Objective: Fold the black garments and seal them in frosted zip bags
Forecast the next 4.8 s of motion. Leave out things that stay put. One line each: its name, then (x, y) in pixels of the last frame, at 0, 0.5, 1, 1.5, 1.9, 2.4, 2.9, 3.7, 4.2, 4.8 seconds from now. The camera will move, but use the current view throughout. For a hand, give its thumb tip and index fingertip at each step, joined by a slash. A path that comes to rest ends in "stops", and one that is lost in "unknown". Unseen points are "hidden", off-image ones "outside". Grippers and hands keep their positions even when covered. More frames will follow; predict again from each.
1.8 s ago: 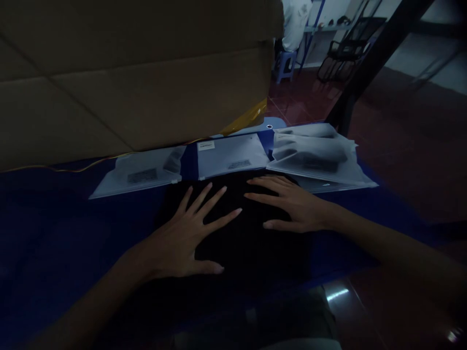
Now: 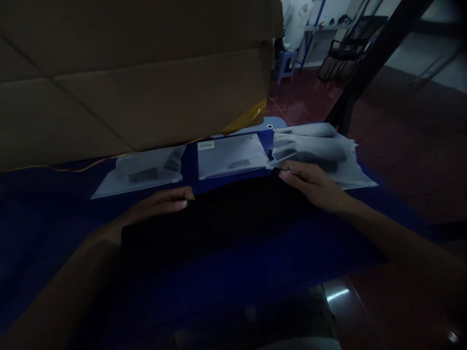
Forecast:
black garment: (223, 216) (222, 207) (227, 202) (231, 202) (233, 202) (234, 200) (234, 200) (251, 207) (244, 212) (234, 218)
left hand: (188, 199)/(183, 213) (165, 175)/(187, 172) (175, 191)/(184, 183) (221, 230)/(235, 199) (212, 227)/(224, 199) (217, 224)/(225, 194) (208, 221)/(225, 199) (220, 235)/(244, 219) (227, 229)/(231, 184) (207, 212)/(222, 215)
right hand: (278, 172)/(287, 186) (280, 180)/(279, 175) (281, 179)/(274, 176) (260, 213)/(245, 186) (263, 206)/(249, 181) (264, 204)/(251, 180) (268, 190)/(265, 163) (280, 179)/(271, 165) (273, 206)/(250, 170) (256, 251)/(238, 224)

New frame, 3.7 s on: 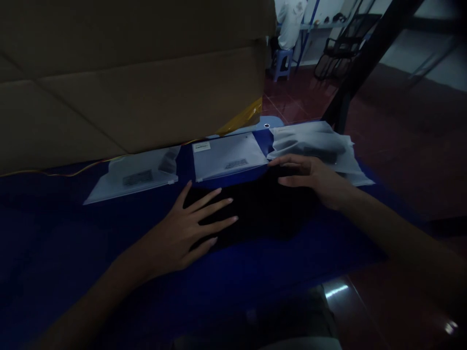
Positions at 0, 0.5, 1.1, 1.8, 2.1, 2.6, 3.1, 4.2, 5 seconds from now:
black garment: (248, 209) (240, 215) (231, 221) (237, 213) (236, 210) (242, 202) (244, 197) (238, 211) (237, 223)
frosted zip bag: (228, 157) (228, 157) (228, 157) (228, 157) (228, 157) (228, 157) (228, 157) (228, 157) (219, 172)
left hand: (217, 238)/(241, 221) (223, 233)/(227, 186) (204, 214)/(218, 217) (223, 253)/(240, 216) (217, 240)/(232, 211) (218, 234)/(229, 208) (220, 228)/(237, 209) (226, 232)/(233, 197) (206, 204)/(206, 185)
right hand: (277, 180)/(268, 165) (270, 208)/(246, 171) (254, 254)/(235, 226) (254, 218)/(238, 192) (259, 210)/(240, 190) (258, 195)/(266, 181) (264, 192)/(261, 169) (248, 251)/(252, 218) (257, 224)/(241, 224)

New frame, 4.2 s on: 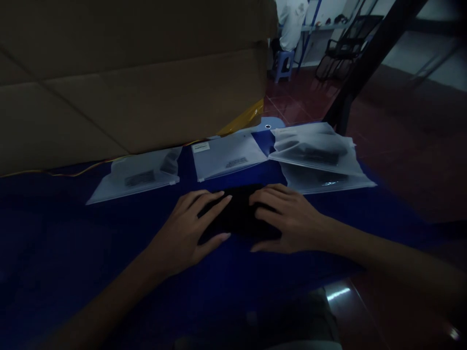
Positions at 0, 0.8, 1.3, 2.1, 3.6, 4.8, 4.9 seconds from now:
black garment: (239, 212) (238, 224) (237, 225) (237, 224) (238, 224) (237, 210) (237, 208)
frosted zip bag: (228, 156) (220, 173) (222, 173) (224, 176) (230, 186) (240, 193) (240, 193)
left hand: (227, 234)/(234, 198) (208, 205)/(208, 186) (206, 205)/(211, 198) (202, 211)/(215, 204) (214, 219)/(220, 217) (219, 221)/(225, 222) (218, 222)/(225, 225)
right hand: (249, 253)/(253, 220) (258, 226)/(242, 225) (257, 227)/(239, 226) (256, 225)/(239, 222) (268, 209)/(235, 197) (253, 224)/(246, 223) (255, 221)/(241, 216)

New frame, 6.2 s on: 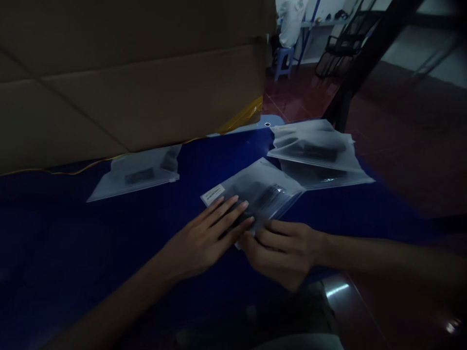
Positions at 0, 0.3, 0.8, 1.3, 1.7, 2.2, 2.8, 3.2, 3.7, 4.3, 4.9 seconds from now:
black garment: (253, 203) (248, 197) (235, 192) (231, 195) (229, 195) (230, 196) (235, 195) hidden hidden hidden hidden
frosted zip bag: (252, 198) (248, 195) (234, 190) (231, 194) (229, 194) (230, 195) (235, 196) (284, 135) (306, 118) (316, 131) (316, 131)
frosted zip bag: (138, 172) (138, 172) (138, 172) (138, 172) (138, 172) (138, 172) (138, 172) (136, 172) (138, 174) (182, 193) (199, 193)
black garment: hidden hidden hidden hidden hidden hidden hidden hidden hidden (184, 189) (201, 189)
left hand: (232, 237)/(252, 220) (218, 226)/(245, 216) (205, 217)/(232, 207) (217, 239)/(233, 206) (225, 233)/(244, 211) (226, 230)/(234, 194) (197, 216)/(203, 167) (170, 185)/(175, 158) (166, 183)/(178, 164) (207, 207)/(223, 197) (234, 220)/(242, 216)
right hand: (248, 258)/(244, 248) (251, 229)/(249, 226) (271, 193)/(268, 196) (276, 192)/(272, 193) (250, 224)/(237, 185) (249, 221)/(237, 188) (264, 197)/(242, 186) (317, 155)/(309, 129) (340, 134)/(323, 119) (251, 211)/(249, 190) (242, 216)/(242, 219)

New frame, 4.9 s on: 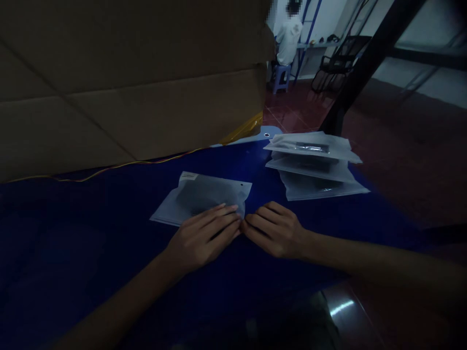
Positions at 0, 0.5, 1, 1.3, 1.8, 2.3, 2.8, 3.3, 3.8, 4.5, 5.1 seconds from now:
frosted zip bag: (204, 201) (208, 201) (228, 191) (230, 190) (233, 189) (233, 199) (244, 207) (240, 212) (235, 203) (231, 163) (231, 163)
black garment: (206, 197) (210, 199) (228, 190) (230, 190) (232, 189) (228, 202) (240, 222) (242, 248) (246, 263) (234, 226) (245, 228)
left hand: (236, 228)/(244, 224) (224, 221)/(228, 220) (204, 213)/(206, 214) (198, 217)/(197, 218) (208, 214)/(217, 211) unknown
right hand: (244, 225)/(244, 227) (251, 220)/(252, 225) (270, 200)/(276, 204) (269, 200)/(275, 204) (255, 227)/(246, 225) (254, 217)/(235, 208) (252, 226)/(243, 221) (252, 263)/(249, 263) (254, 283)/(259, 281) (249, 234)/(241, 234) (257, 195)/(254, 182)

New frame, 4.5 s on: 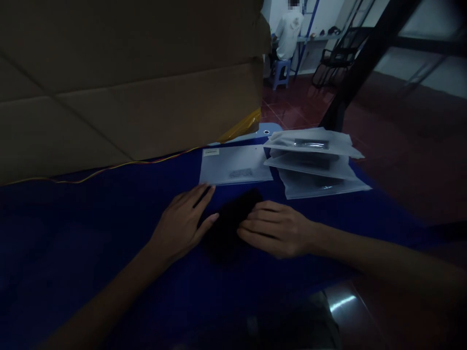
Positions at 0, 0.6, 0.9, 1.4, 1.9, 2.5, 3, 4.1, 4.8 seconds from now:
black garment: (232, 227) (244, 228) (239, 227) (230, 224) (220, 208) (216, 208) (220, 236) (224, 243) (229, 243)
left hand: (216, 214)/(214, 187) (217, 228)/(217, 184) (228, 234)/(222, 187) (205, 225)/(216, 186) (167, 206)/(185, 179) (174, 186)/(175, 182) (181, 309)/(173, 306) (216, 230)/(213, 204) (226, 258)/(224, 204)
right hand: (247, 234)/(239, 234) (255, 194)/(252, 181) (250, 220)/(245, 206) (263, 210)/(260, 209) (288, 191)/(271, 171) (252, 213)/(252, 194) (266, 211)/(259, 215) (297, 252)/(282, 242) (252, 228)/(242, 200)

